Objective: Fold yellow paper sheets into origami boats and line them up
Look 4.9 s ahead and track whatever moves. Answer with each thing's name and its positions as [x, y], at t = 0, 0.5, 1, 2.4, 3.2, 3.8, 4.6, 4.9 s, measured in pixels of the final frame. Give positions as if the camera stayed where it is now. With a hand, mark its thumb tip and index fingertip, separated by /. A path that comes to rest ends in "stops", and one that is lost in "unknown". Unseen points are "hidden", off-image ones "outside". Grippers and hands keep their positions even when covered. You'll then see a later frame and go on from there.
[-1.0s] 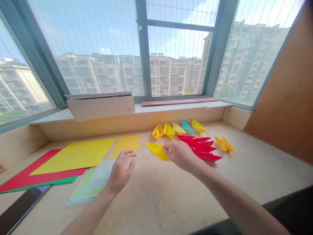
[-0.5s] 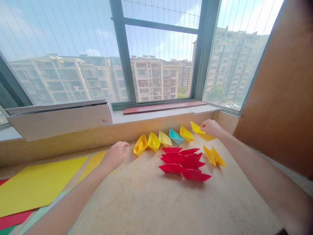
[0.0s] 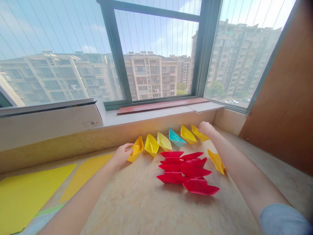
left hand: [135, 149]/[136, 146] [138, 151]/[137, 144] [134, 149]/[132, 143] [85, 217]/[95, 208] [118, 168]/[121, 153] [132, 159]/[135, 155] [126, 164]/[129, 158] [92, 187]/[94, 192]
right hand: [198, 130]/[199, 128] [196, 131]/[198, 129] [196, 126]/[195, 128] [164, 149]/[166, 149] [186, 142]/[187, 138] [184, 144]/[181, 146] [169, 158]/[166, 158] [122, 214]/[119, 209]

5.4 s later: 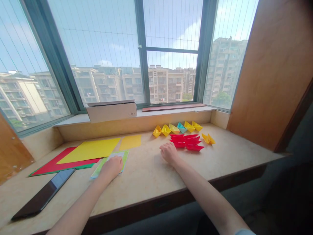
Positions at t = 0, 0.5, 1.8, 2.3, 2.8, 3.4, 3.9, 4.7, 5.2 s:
large yellow paper sheet: [91, 149] [91, 149] [94, 149] [92, 147] [113, 130] [151, 146] [145, 157] [144, 162] [144, 164]
left hand: [121, 160]/[121, 165] [123, 156]/[122, 160] [115, 151]/[110, 158] [105, 148]/[105, 152] [105, 139]/[103, 138] [123, 155]/[134, 156] [130, 143]/[133, 147] [131, 144]/[132, 148] [131, 146]/[129, 144]
right hand: [163, 149]/[161, 149] [171, 143]/[173, 144] [162, 148]/[160, 150] [163, 148]/[161, 150] [161, 147]/[160, 150] [164, 141]/[162, 140] [159, 146]/[156, 142] [158, 146]/[155, 149] [158, 147]/[156, 150]

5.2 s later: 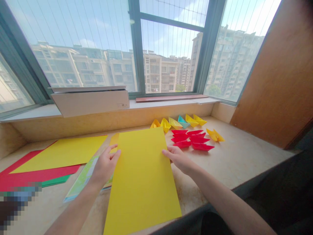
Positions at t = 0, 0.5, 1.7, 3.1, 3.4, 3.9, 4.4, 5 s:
large yellow paper sheet: [142, 174] [142, 175] [143, 148] [143, 152] [145, 151] [142, 141] [146, 146] [155, 160]
left hand: [123, 151]/[119, 147] [123, 151]/[119, 145] [104, 145]/[102, 144] [115, 149]/[116, 148] [114, 148]/[118, 145] [131, 140]/[131, 134] [136, 149]/[136, 140] [139, 149]/[141, 157]
right hand: [161, 152]/[157, 155] [161, 151]/[156, 155] [167, 145]/[164, 142] [173, 141]/[171, 134] [172, 142]/[169, 137] [160, 141]/[157, 128] [148, 157]/[152, 137] [158, 144]/[155, 141]

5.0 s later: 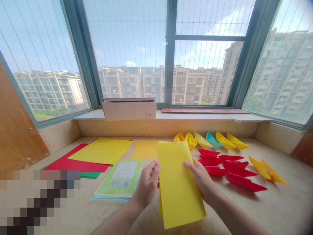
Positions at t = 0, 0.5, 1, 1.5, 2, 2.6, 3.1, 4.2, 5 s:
large yellow paper sheet: [179, 181] [180, 186] [180, 185] [182, 189] [182, 186] [177, 174] [179, 176] [178, 174] [183, 158]
left hand: [163, 164]/[163, 173] [169, 171]/[175, 170] [169, 170]/[176, 166] [172, 173]/[177, 170] [171, 171]/[176, 166] [166, 166]/[172, 164] [165, 167]/[170, 167] [165, 166]/[170, 164] [171, 169]/[175, 168]
right hand: [184, 162]/[180, 157] [192, 155]/[184, 152] [190, 157]/[186, 152] [203, 150]/[196, 147] [203, 151]/[195, 149] [197, 153]/[189, 151] [200, 154]/[191, 153] [198, 152]/[187, 157] [198, 155]/[190, 154]

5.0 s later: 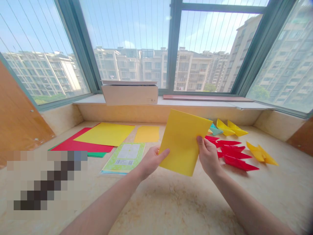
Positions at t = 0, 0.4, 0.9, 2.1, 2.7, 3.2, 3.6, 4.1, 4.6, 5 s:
large yellow paper sheet: [183, 141] [179, 136] [172, 133] [175, 152] [179, 163] [178, 166] [172, 153] [169, 144] [183, 144] [180, 143]
left hand: [172, 150]/[175, 150] [165, 144]/[168, 151] [165, 144]/[170, 147] [169, 149]/[174, 149] [171, 153]/[175, 157] [172, 157]/[175, 160] [168, 147]/[170, 148] [163, 142]/[163, 148] [167, 152]/[169, 155] [162, 146]/[167, 142]
right hand: [198, 138]/[191, 138] [188, 143]/[180, 146] [188, 143]/[181, 157] [187, 143]/[178, 146] [203, 135]/[190, 142] [202, 134]/[192, 142] [189, 141]/[186, 155] [186, 145]/[181, 157] [197, 136]/[189, 134] [190, 142]/[188, 134]

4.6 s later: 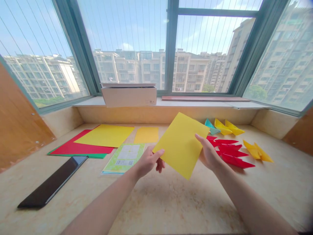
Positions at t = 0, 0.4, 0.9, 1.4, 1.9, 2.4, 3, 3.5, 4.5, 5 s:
large yellow paper sheet: [181, 144] [178, 142] [165, 153] [164, 152] [169, 162] [174, 154] [166, 152] [173, 159] [166, 150] [166, 147]
left hand: [166, 151]/[167, 154] [160, 146]/[166, 141] [154, 139]/[165, 144] [162, 143]/[169, 143] [169, 151]/[172, 153] [178, 159]/[176, 161] [169, 160]/[167, 162] [173, 171]/[171, 171] [166, 157]/[167, 165] [164, 156]/[163, 171]
right hand: [194, 135]/[187, 134] [188, 141]/[186, 133] [178, 162]/[166, 151] [179, 166]/[163, 152] [182, 146]/[174, 141] [187, 136]/[182, 142] [173, 152]/[173, 161] [187, 147]/[175, 153] [174, 154]/[172, 162] [176, 153]/[176, 169]

